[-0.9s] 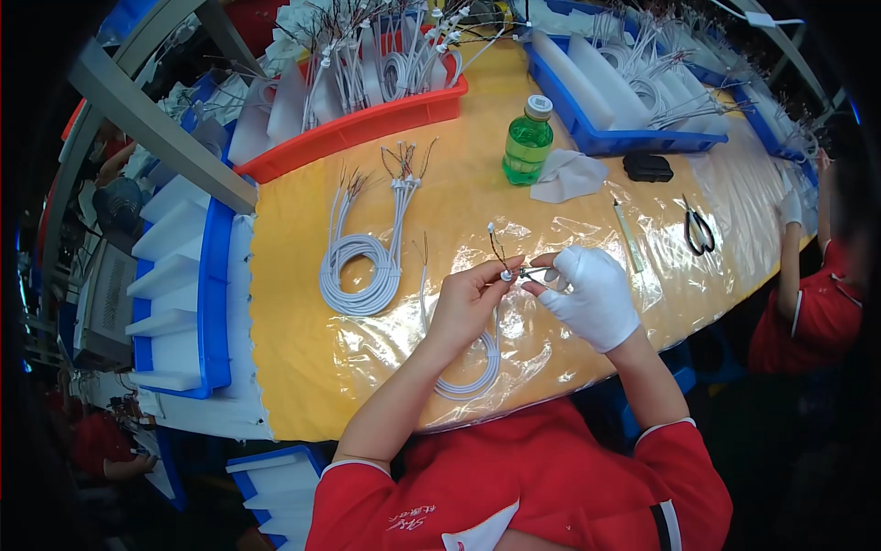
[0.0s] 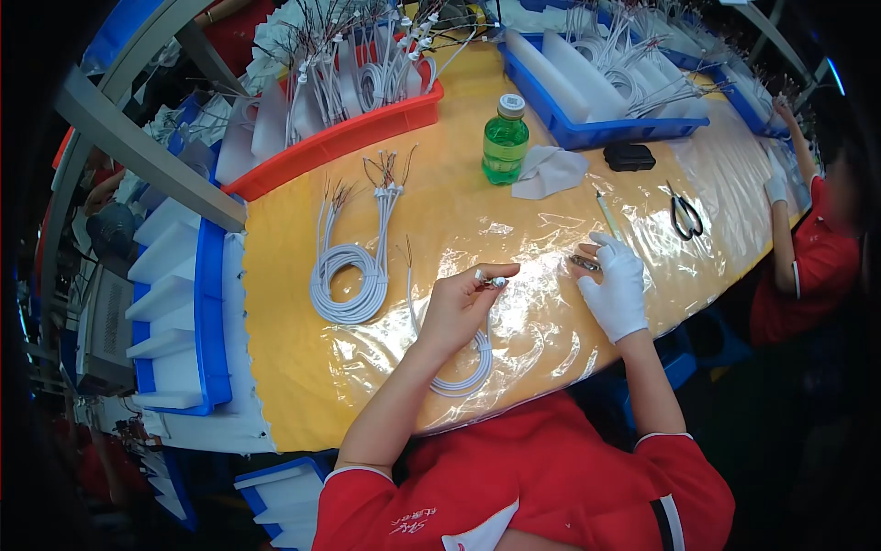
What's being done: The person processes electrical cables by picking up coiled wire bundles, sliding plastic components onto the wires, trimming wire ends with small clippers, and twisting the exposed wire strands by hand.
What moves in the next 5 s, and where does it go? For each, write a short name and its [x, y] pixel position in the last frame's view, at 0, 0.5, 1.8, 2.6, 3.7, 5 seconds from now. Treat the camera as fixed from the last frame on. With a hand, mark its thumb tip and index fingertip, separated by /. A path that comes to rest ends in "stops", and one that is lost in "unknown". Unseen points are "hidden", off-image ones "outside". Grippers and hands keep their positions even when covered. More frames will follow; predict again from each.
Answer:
coiled white cable with connector: [465, 358] [465, 361] [579, 357] [579, 355] [589, 233] [561, 321]
left hand: [496, 287]/[508, 268] [492, 282]/[487, 232] [471, 268]/[474, 241] [477, 267]/[476, 236] [457, 264]/[450, 239] [416, 242]/[404, 213]
right hand: [582, 266]/[590, 251] [494, 319]/[487, 328] [530, 307]/[517, 327] [547, 293]/[529, 312] [565, 268]/[567, 252] [560, 303]/[566, 299]

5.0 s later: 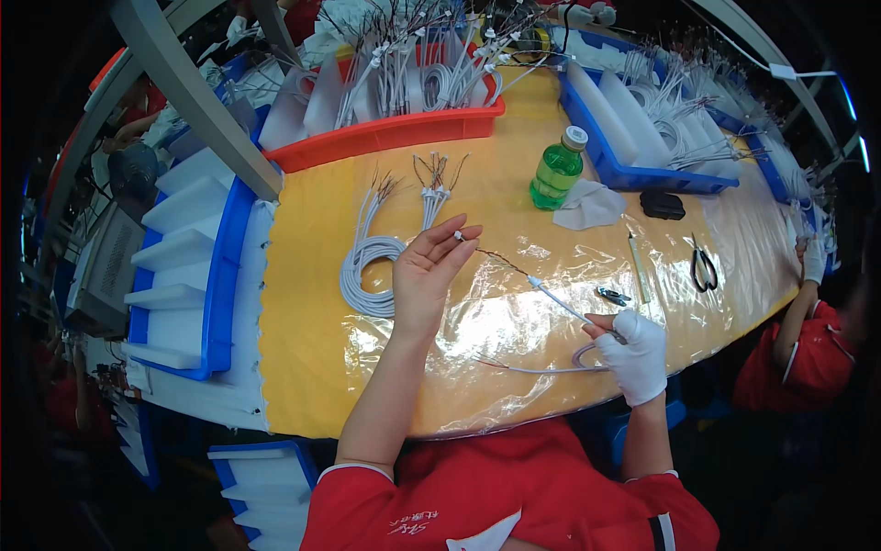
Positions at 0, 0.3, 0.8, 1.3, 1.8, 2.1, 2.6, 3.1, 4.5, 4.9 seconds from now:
coiled white cable with connector: [592, 347] [581, 371] [574, 366] [572, 361] [609, 337] [707, 199] [691, 138] hidden hidden hidden
coiled white cable with connector: hidden hidden hidden hidden hidden hidden hidden [396, 275] [499, 359] [495, 356]
left hand: [470, 248]/[461, 217] [464, 245]/[455, 224] [480, 251]/[485, 244] [489, 257]/[495, 253] [465, 238]/[466, 223] [748, 429]/[763, 436] [516, 367]/[536, 344] [398, 316]/[395, 289] [544, 281]/[539, 267] [535, 270]/[533, 264]
right hand: [590, 330]/[596, 327] [574, 337]/[572, 336] [579, 322]/[572, 324] [578, 319]/[573, 318] [634, 308]/[634, 308] [742, 214]/[732, 211] [687, 140]/[689, 137] [675, 244]/[675, 231] [612, 306]/[609, 295] [610, 310]/[616, 291]

